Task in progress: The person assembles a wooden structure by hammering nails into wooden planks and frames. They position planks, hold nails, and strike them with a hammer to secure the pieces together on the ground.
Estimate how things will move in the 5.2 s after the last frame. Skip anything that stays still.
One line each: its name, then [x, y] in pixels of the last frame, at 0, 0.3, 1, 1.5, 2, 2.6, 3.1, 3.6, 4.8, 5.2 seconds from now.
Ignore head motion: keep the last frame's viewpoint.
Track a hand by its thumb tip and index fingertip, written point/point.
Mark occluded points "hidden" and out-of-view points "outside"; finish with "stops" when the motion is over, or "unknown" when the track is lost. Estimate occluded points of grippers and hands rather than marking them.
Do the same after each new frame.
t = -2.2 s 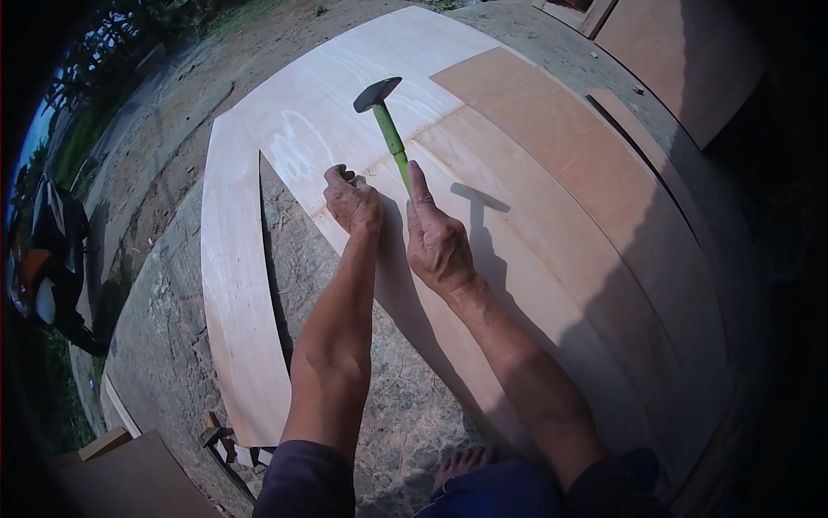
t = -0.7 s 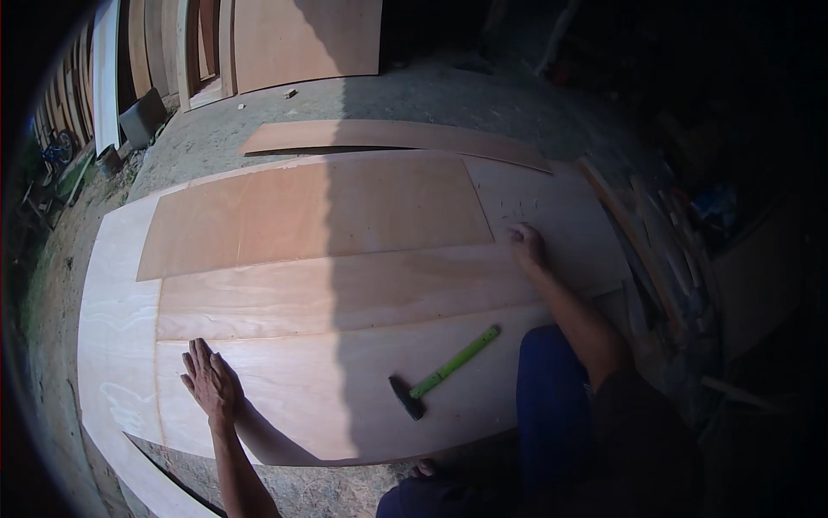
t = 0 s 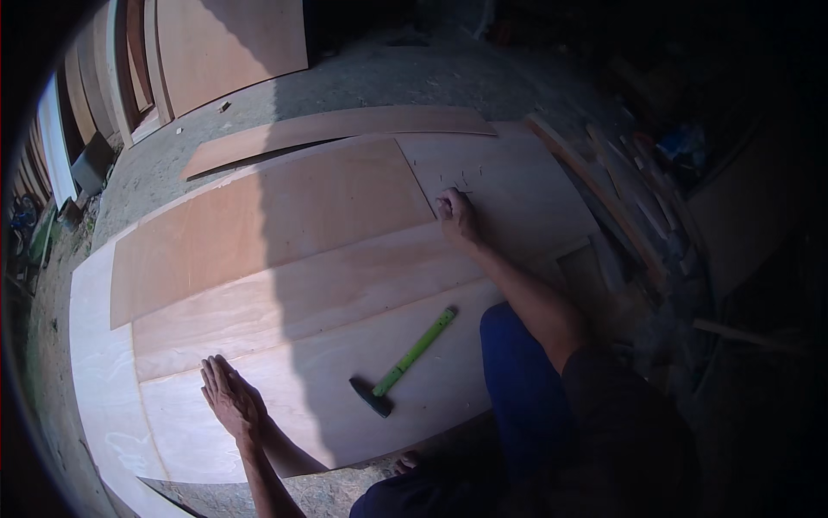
green-handled hammer: [406, 361] [406, 361] [399, 380] [537, 323] [545, 318] [540, 266] [567, 266] [552, 270] [588, 317] [583, 343]
small metal nail: [439, 199] [324, 360] [344, 353] [449, 289] [512, 248] [518, 248] [520, 255] hidden hidden hidden
left hand: [232, 373]/[213, 360] [313, 369]/[314, 359] [330, 351]/[326, 351] [499, 270]/[496, 267] [515, 260]/[512, 243] [523, 261]/[519, 244] [521, 258]/[520, 256] [523, 260]/[522, 256] [547, 363]/[547, 309] [541, 374]/[552, 319]
right hand: [436, 202]/[435, 198] [344, 345]/[333, 339] [438, 371]/[418, 365] [552, 344]/[554, 332] [555, 334]/[556, 322] [559, 307]/[561, 270] [574, 304]/[586, 271] [563, 306]/[573, 274] [591, 334]/[594, 319] [591, 356]/[590, 346]

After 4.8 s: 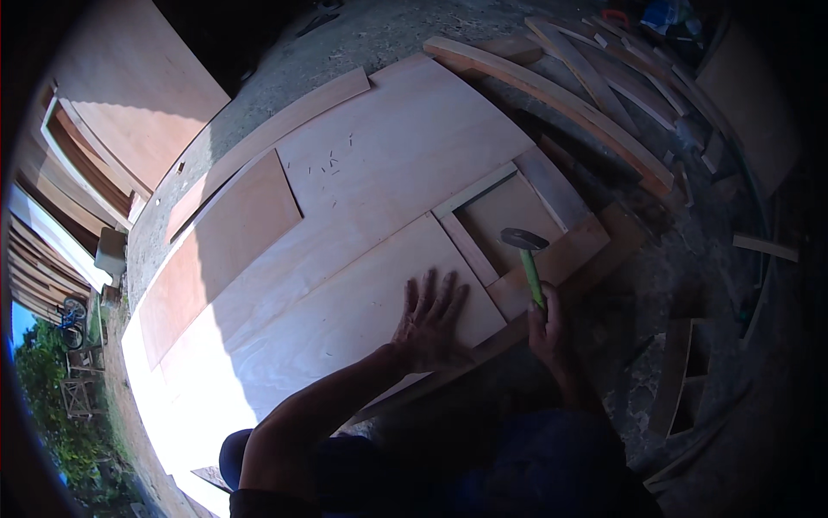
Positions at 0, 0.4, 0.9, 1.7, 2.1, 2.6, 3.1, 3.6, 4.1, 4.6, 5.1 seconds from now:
green-handled hammer: [532, 275] [528, 311] [538, 354] [472, 240] [441, 217] [450, 212] [437, 214] [459, 236] [473, 236] [476, 234] [472, 216]
small metal nail: hidden hidden hidden hidden hidden hidden hidden hidden hidden [316, 188] [237, 336]
left hand: [470, 345]/[459, 278] [464, 358]/[463, 291] [463, 357]/[463, 289] [465, 356]/[463, 289] [469, 355]/[466, 288] [468, 354]/[467, 290] [468, 352]/[467, 286] [430, 293]/[423, 267] [345, 178]/[341, 182] [320, 207]/[317, 201] [235, 342]/[238, 337]
right hand: [530, 301]/[535, 279] [533, 332]/[534, 316] [556, 353]/[563, 336] [489, 275]/[485, 239] [465, 254]/[455, 211] [458, 259]/[448, 213] [460, 257]/[450, 210] [465, 263]/[465, 222] [473, 264]/[479, 236] [477, 258]/[482, 234] [483, 242]/[479, 217]

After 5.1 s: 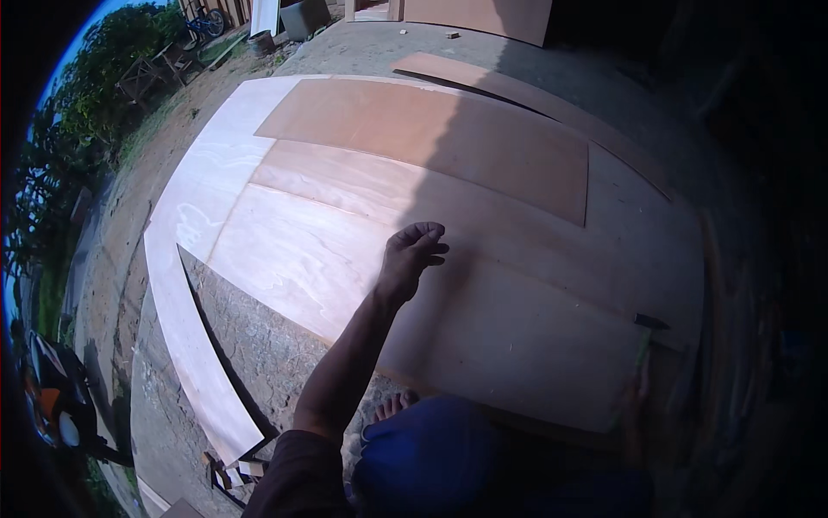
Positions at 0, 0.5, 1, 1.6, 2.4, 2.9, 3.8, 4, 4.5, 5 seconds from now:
green-handled hammer: [643, 350] [528, 297] [447, 291] [452, 289] [357, 209] [271, 183] [267, 181] [257, 177] [269, 186] [343, 226]
small metal nail: [440, 229] [310, 219] [309, 228] [279, 210] [270, 192] [271, 193] hidden hidden hidden hidden
left hand: [434, 232]/[438, 230] [301, 221]/[302, 214] [302, 230]/[299, 228] [275, 217]/[271, 213] [273, 193]/[263, 190] [274, 193]/[264, 192] [276, 203]/[261, 191] [279, 220]/[258, 206] [297, 242]/[289, 224] [299, 245]/[292, 228]
right hand: [635, 371]/[643, 353] [547, 322]/[541, 289] [462, 317]/[457, 288] [463, 314]/[460, 287] [366, 241]/[369, 209] [300, 208]/[290, 181] [296, 203]/[285, 178] [291, 203]/[278, 176] [299, 208]/[281, 182] [364, 252]/[360, 232]

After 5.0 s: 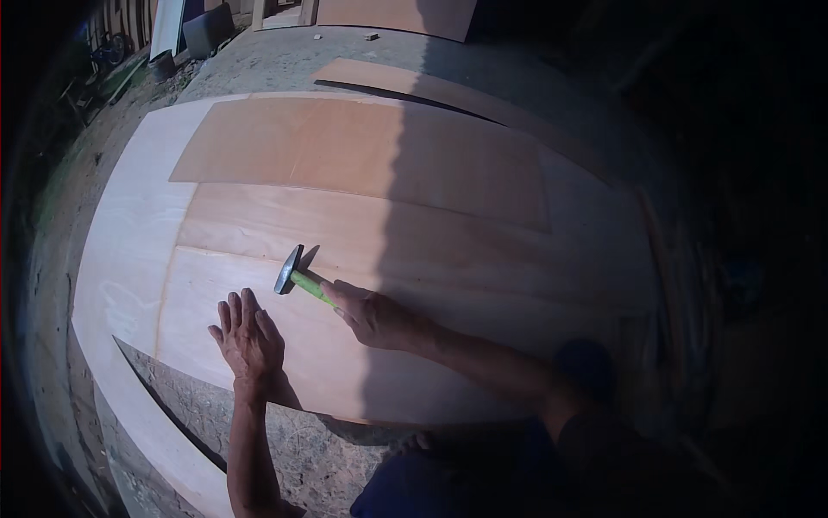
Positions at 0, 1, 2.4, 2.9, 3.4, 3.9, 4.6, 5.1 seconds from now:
green-handled hammer: [310, 285] [438, 321] [342, 278] [265, 250] [272, 255] [270, 246] [421, 289] [516, 286]
left hand: [259, 314]/[244, 293] [323, 331]/[311, 310] [262, 258]/[245, 251] [265, 260]/[245, 250] [251, 262]/[232, 253] [256, 272]/[233, 257] [292, 264]/[271, 244] [370, 296]/[348, 270]
right hand: [343, 310]/[332, 287] [563, 215]/[562, 214] [366, 317]/[360, 287] [318, 285]/[289, 250] [316, 279]/[289, 247] [313, 291]/[290, 258] [451, 309]/[437, 285] [550, 196]/[550, 191]

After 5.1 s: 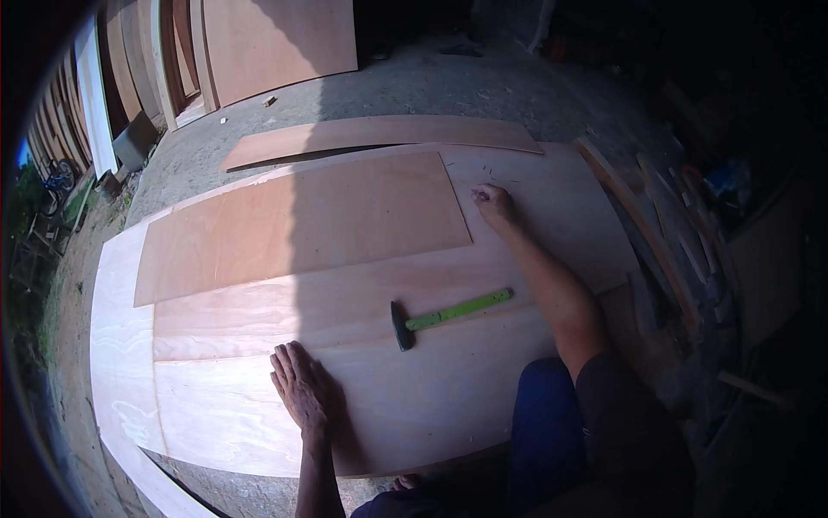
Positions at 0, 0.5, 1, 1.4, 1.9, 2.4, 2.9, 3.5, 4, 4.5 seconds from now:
green-handled hammer: [446, 313] [446, 313] [446, 313] [435, 313] [353, 339] [276, 358] [273, 359] [275, 361] [370, 339] [486, 282]
small metal nail: hidden [442, 205] [318, 368] [260, 353] [265, 353] [266, 354] hidden hidden hidden hidden
left hand: [313, 365]/[288, 346] [309, 370]/[297, 362] [315, 373]/[300, 371] [269, 354]/[254, 353] [273, 351]/[257, 351] [273, 354]/[259, 352] [270, 357]/[244, 347] [269, 345]/[242, 339] [275, 349]/[251, 335] [343, 328]/[312, 309]
right hand: [474, 196]/[472, 190] [438, 215]/[439, 213] [324, 364]/[323, 351] [447, 315]/[438, 294] [383, 359]/[380, 338] [334, 372]/[300, 349] [326, 375]/[295, 350] [330, 371]/[291, 346] [405, 348]/[386, 323] [504, 206]/[502, 202]

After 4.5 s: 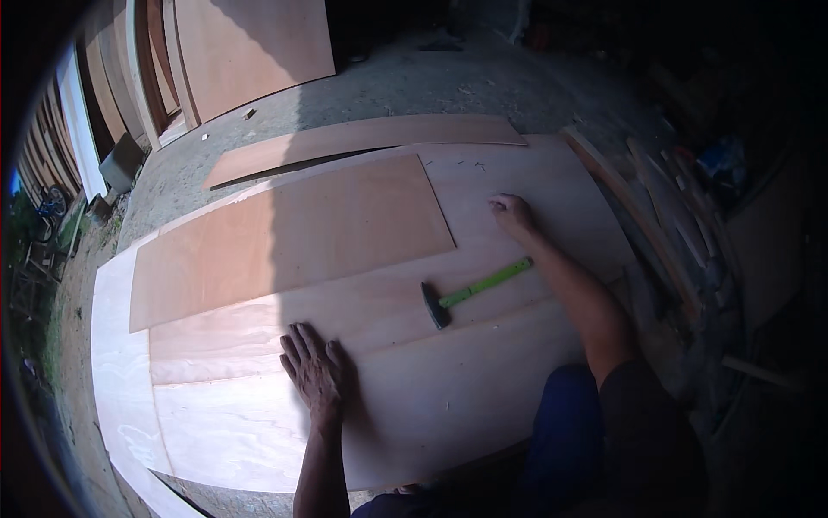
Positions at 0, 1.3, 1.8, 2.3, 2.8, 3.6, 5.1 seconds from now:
green-handled hammer: [472, 289] [472, 289] [474, 287] [360, 358] [344, 367] [327, 366] [481, 299]
small metal nail: [493, 203] [348, 371] [313, 357] [319, 356] [321, 353] hidden hidden
left hand: [331, 344]/[299, 326] [357, 375]/[339, 369] [326, 357]/[309, 350] [327, 360]/[312, 352] [329, 359]/[312, 350] [317, 367]/[295, 346] [405, 333]/[377, 305]
right hand: [491, 205]/[489, 201] [403, 366]/[395, 352] [505, 289]/[497, 270] [400, 387]/[383, 354] [407, 390]/[369, 365] [397, 393]/[362, 366] [437, 177]/[435, 159]

